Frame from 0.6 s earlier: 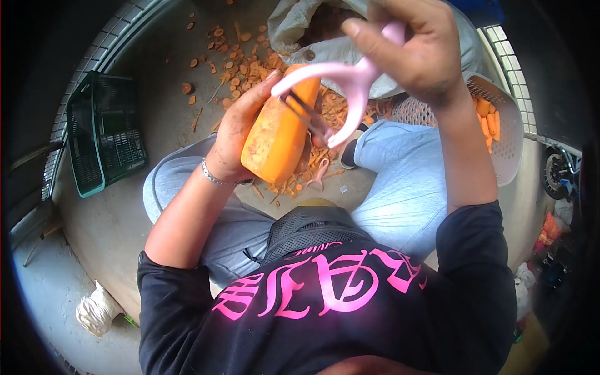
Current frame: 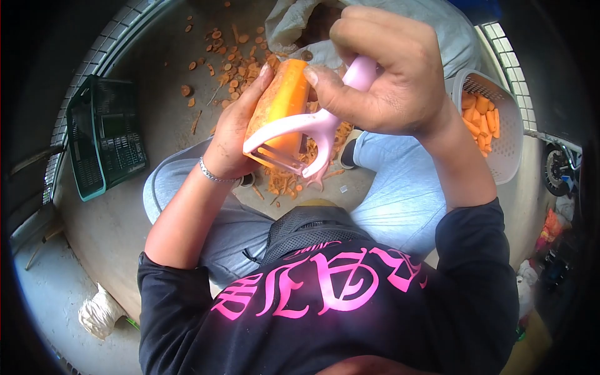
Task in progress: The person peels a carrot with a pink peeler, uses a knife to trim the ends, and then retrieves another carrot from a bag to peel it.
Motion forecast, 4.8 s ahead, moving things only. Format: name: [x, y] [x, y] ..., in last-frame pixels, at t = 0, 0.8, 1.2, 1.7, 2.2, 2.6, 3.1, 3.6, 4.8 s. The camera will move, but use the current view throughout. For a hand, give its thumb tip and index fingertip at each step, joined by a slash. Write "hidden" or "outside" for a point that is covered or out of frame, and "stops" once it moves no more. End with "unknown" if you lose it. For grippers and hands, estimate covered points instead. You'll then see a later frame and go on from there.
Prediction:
large orange carrot: [280, 114] [286, 122] [283, 131] [281, 133] [290, 113] [297, 135] [290, 123] [294, 125] [289, 114]
pink Y-shaped peeler: [322, 122] [319, 121] [362, 50] [380, 45] [319, 131] [365, 43] [345, 89] [333, 108] [327, 123]
left hand: [259, 69]/[305, 76] [272, 82]/[304, 92] [267, 84]/[306, 112] [261, 76]/[313, 118] [275, 76]/[313, 88] [280, 92]/[316, 114] [266, 79]/[314, 99] [276, 86]/[316, 105] [285, 93]/[312, 87]
right hand: [319, 73]/[342, 55] [316, 78]/[339, 63] [362, 14]/[394, 16] [380, 2]/[416, 19] [316, 86]/[338, 66] [371, 12]/[403, 16] [341, 37]/[379, 37] [335, 52]/[369, 48] [312, 86]/[344, 60]

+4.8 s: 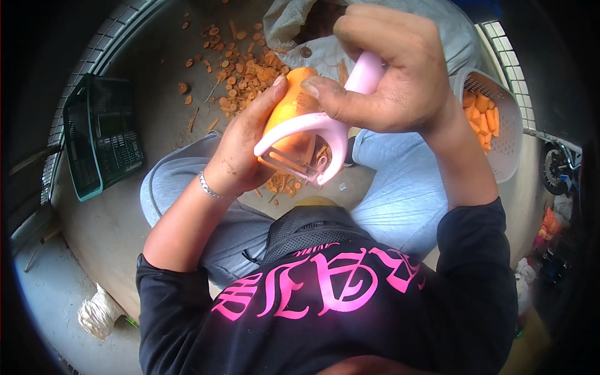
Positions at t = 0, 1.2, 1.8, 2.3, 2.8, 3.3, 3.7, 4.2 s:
large orange carrot: [291, 112] [290, 110] [290, 129] [291, 122] [292, 136] [294, 124] [294, 151] [309, 130]
pink Y-shaped peeler: [333, 124] [323, 120] [357, 68] [332, 125] [377, 48] [332, 129] [380, 21] [370, 69]
left hand: [287, 91]/[315, 85] [276, 82]/[302, 91] [273, 78]/[316, 102] [303, 132]/[314, 97] [279, 82]/[322, 105] [279, 79]/[321, 97] [287, 106]/[323, 122] [333, 161]/[327, 118]
right hand: [318, 85]/[352, 57] [312, 81]/[351, 59] [338, 34]/[390, 32] [320, 83]/[359, 56] [360, 12]/[404, 23] [325, 73]/[353, 63] outside/[400, 3] [363, 17]/[398, 32]

